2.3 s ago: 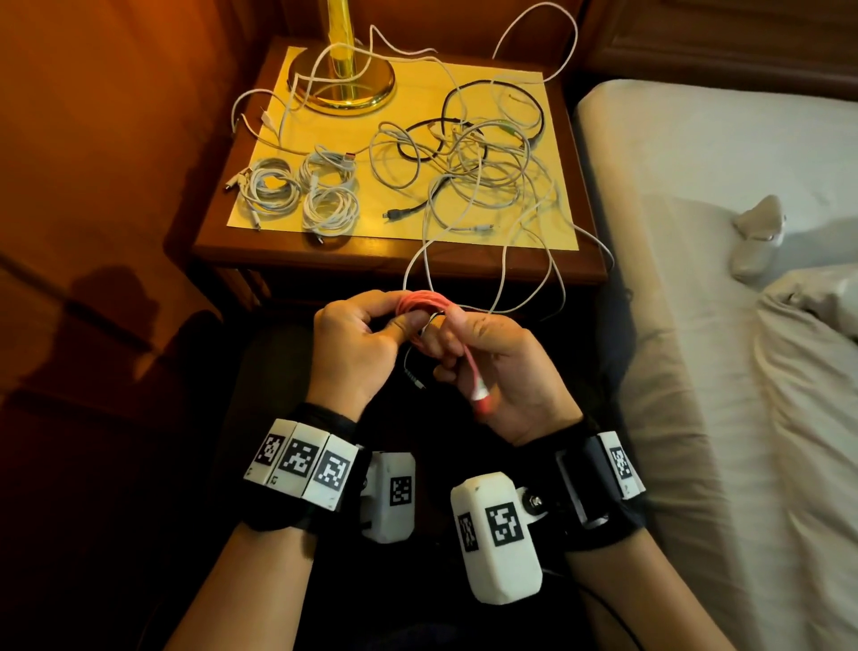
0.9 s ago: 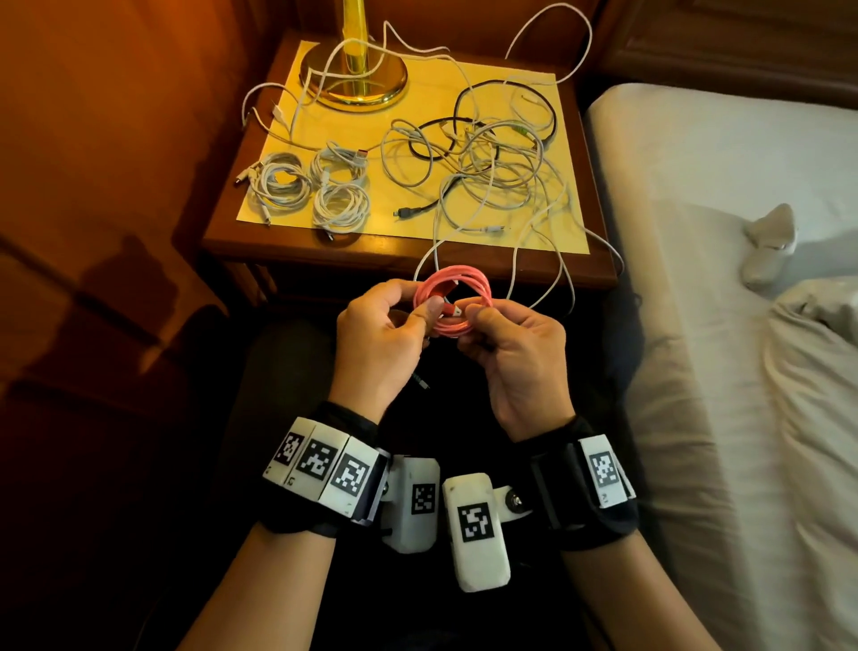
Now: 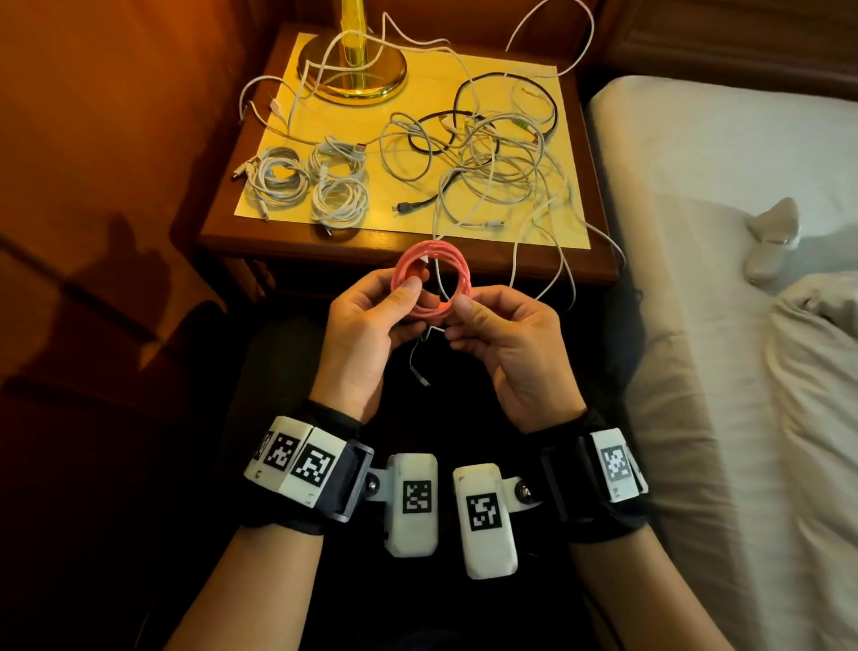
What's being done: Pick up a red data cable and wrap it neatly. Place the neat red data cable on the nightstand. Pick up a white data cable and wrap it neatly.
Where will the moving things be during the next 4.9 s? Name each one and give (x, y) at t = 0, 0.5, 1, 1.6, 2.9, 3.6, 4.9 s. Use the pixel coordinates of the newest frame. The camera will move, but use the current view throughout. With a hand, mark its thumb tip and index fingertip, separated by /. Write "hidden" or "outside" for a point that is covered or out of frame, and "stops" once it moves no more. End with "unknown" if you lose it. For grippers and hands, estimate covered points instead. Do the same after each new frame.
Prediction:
red data cable: (432, 279) (441, 290) (441, 302) (422, 297) (371, 182) (301, 166) (313, 170)
left hand: (414, 282)/(429, 279) (426, 300)/(441, 305) (431, 316)/(446, 330) (423, 312)/(429, 328) (249, 162)/(233, 165) (255, 164)/(238, 162) (264, 167)/(235, 170)
right hand: (459, 298)/(452, 301) (471, 305)/(464, 313) (475, 304)/(469, 305) (444, 302)/(439, 303) (390, 175)/(381, 163) (319, 156)/(310, 141) outside

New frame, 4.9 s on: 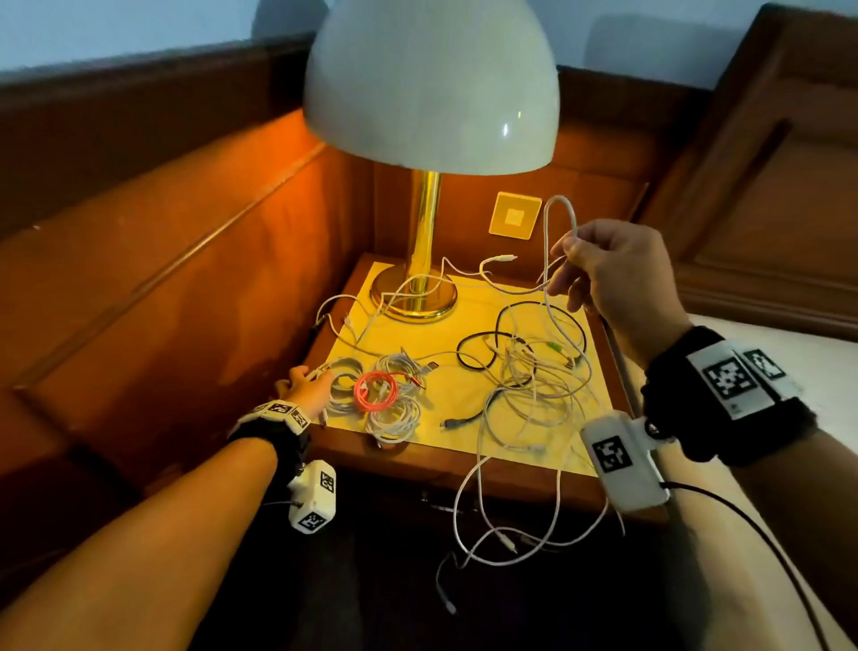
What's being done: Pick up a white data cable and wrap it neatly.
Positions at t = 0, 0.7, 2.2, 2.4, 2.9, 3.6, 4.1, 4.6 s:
white data cable: (552, 255) (640, 403) (529, 457) (509, 539) (542, 508) (533, 551) (532, 562) (441, 447)
left hand: (332, 375)/(305, 372) (528, 401)/(517, 404) (452, 410)/(471, 441) (493, 434)/(514, 472) (530, 502)/(546, 544) (505, 492)/(520, 543) (499, 508)/(515, 546) (382, 433)/(396, 452)
right hand: (570, 234)/(554, 252) (717, 376)/(691, 393) (576, 583)/(598, 602) (538, 603)/(552, 622) (571, 495)/(567, 520) (568, 516)/(543, 535) (588, 526)/(551, 539) (565, 543)/(588, 559)

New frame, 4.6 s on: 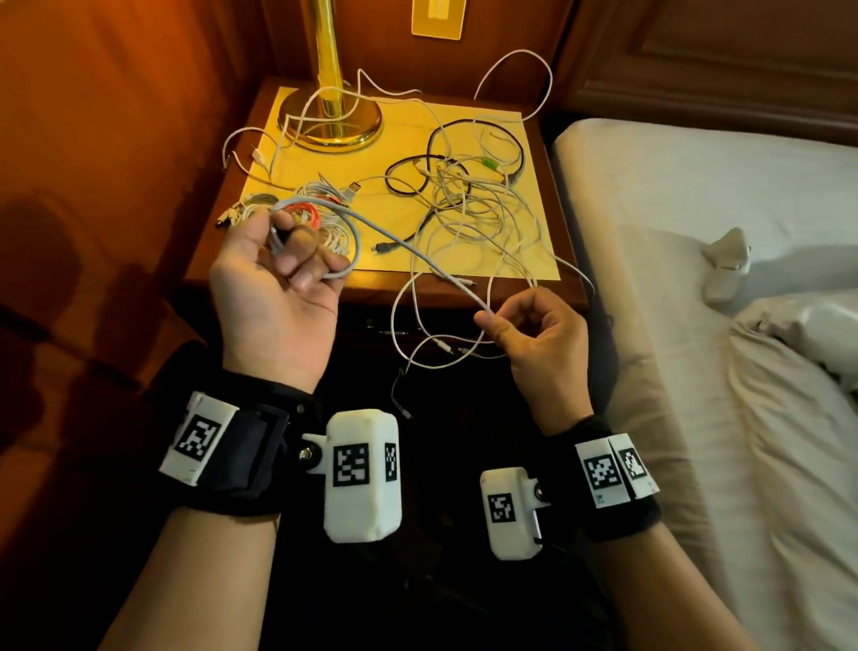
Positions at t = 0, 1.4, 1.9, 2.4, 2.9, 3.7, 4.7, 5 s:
white data cable: (342, 228) (457, 266) (437, 315) (424, 331) (410, 317) (411, 308) (419, 317) (438, 334)
left hand: (273, 216)/(284, 227) (434, 274)/(450, 302) (426, 284)/(437, 323) (421, 289)/(420, 327) (397, 278)/(398, 307) (379, 264)/(376, 291) (406, 279)/(430, 305) (433, 297)/(455, 335)
right hand: (480, 313)/(500, 322) (447, 343)/(462, 360) (447, 304)/(472, 316) (487, 292)/(494, 298) (479, 267)/(474, 307) (475, 321)/(487, 334) (454, 304)/(450, 338) (468, 299)/(471, 316)

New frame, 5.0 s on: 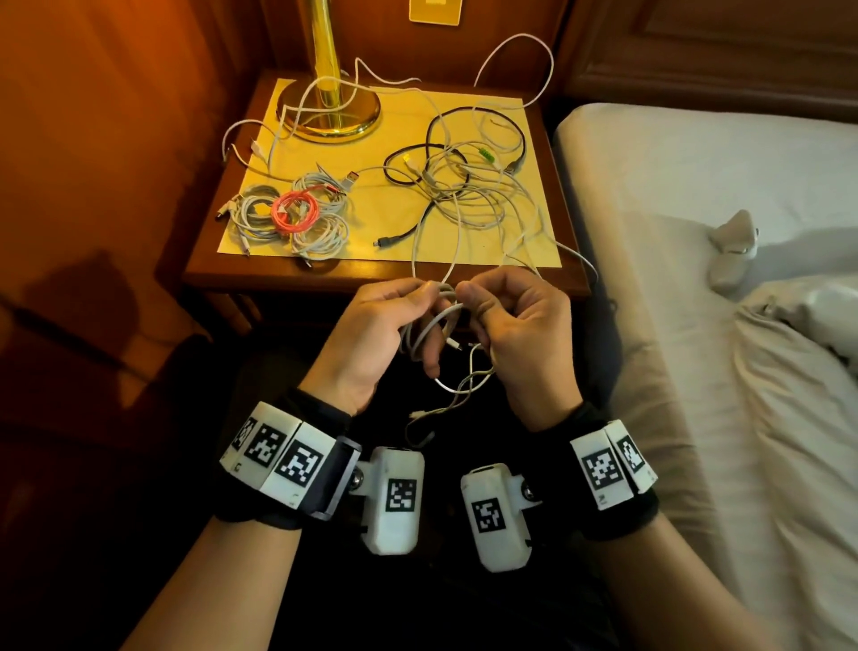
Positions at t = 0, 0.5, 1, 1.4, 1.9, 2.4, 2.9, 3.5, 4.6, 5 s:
white data cable: (434, 319) (410, 286) (347, 240) (388, 280) (410, 311) (385, 278) (413, 307) (421, 305) (438, 316) (447, 333)
left hand: (429, 283)/(451, 320) (377, 255)/(373, 280) (315, 210)/(327, 242) (390, 254)/(408, 282) (396, 268)/(396, 293) (354, 242)/(360, 266) (399, 269)/(371, 300) (413, 266)/(415, 310) (428, 277)/(434, 312) (441, 318)/(443, 321)
right hand: (465, 284)/(467, 300) (470, 320)/(490, 322) (424, 340)/(440, 349) (415, 322)/(414, 344) (435, 306)/(462, 314) (461, 300)/(467, 308) (446, 309)/(443, 317) (437, 302)/(443, 303) (458, 322)/(448, 327) (448, 362)/(460, 331)

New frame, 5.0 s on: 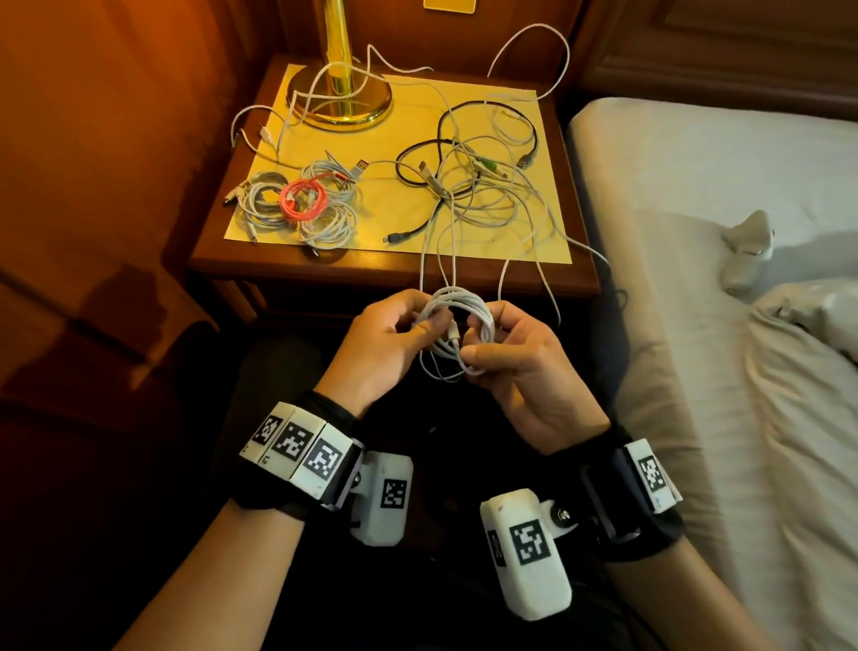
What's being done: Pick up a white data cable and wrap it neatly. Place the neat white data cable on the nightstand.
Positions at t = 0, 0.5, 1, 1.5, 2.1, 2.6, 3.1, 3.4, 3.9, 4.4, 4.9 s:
white data cable: (456, 326) (454, 313) (449, 292) (453, 298) (454, 307) (451, 289) (411, 252) (380, 215) (360, 208) (349, 212) (349, 212)
left hand: (450, 311)/(451, 315) (443, 320)/(436, 301) (440, 299)/(433, 284) (442, 311)/(446, 307) (431, 296)/(440, 300) (413, 267)/(431, 289) (311, 221)/(317, 219) (248, 193)/(234, 193) (264, 200)/(231, 187) stops
right hand: (455, 356)/(469, 324) (489, 333)/(481, 347) (488, 314)/(484, 326) (472, 296)/(480, 307) (464, 322)/(452, 326) (459, 294)/(449, 311) (428, 267)/(428, 275) (402, 225)/(404, 223) (378, 203)/(380, 207) (424, 169)/(416, 170) (408, 171)/(412, 176)

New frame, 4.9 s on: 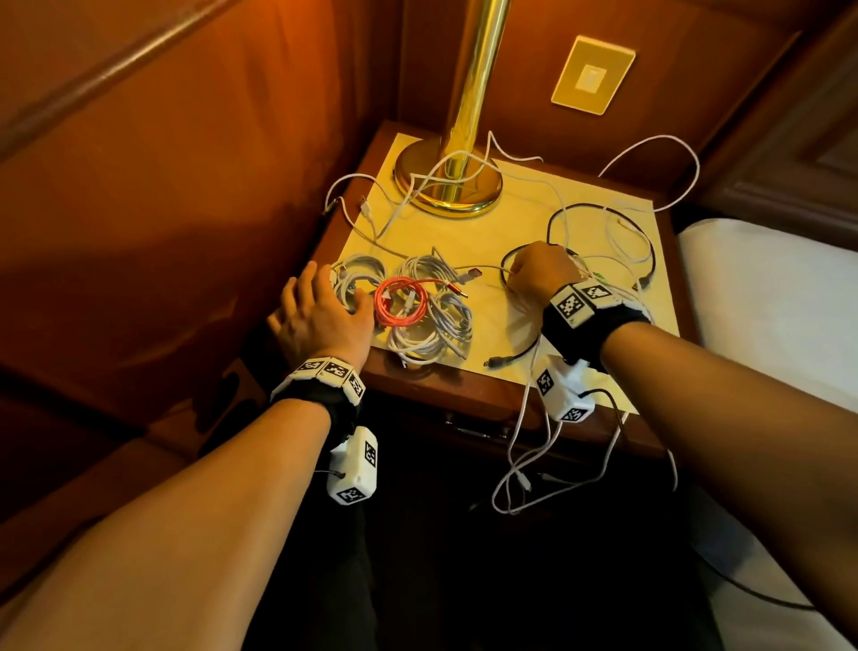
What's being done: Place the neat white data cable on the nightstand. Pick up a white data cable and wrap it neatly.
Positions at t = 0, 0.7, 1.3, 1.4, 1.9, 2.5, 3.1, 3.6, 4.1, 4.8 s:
white data cable: (526, 285) (671, 196) outside outside outside outside outside outside outside outside
left hand: (357, 291)/(325, 266) (363, 290)/(326, 263) (609, 325)/(577, 283) (605, 398)/(564, 325) (549, 368)/(542, 387) outside (835, 276)/(811, 198) outside/(842, 369) (692, 300)/(671, 314) outside/(850, 391)
right hand: (516, 277)/(517, 282) (742, 79)/(690, 126) outside outside outside outside outside unknown

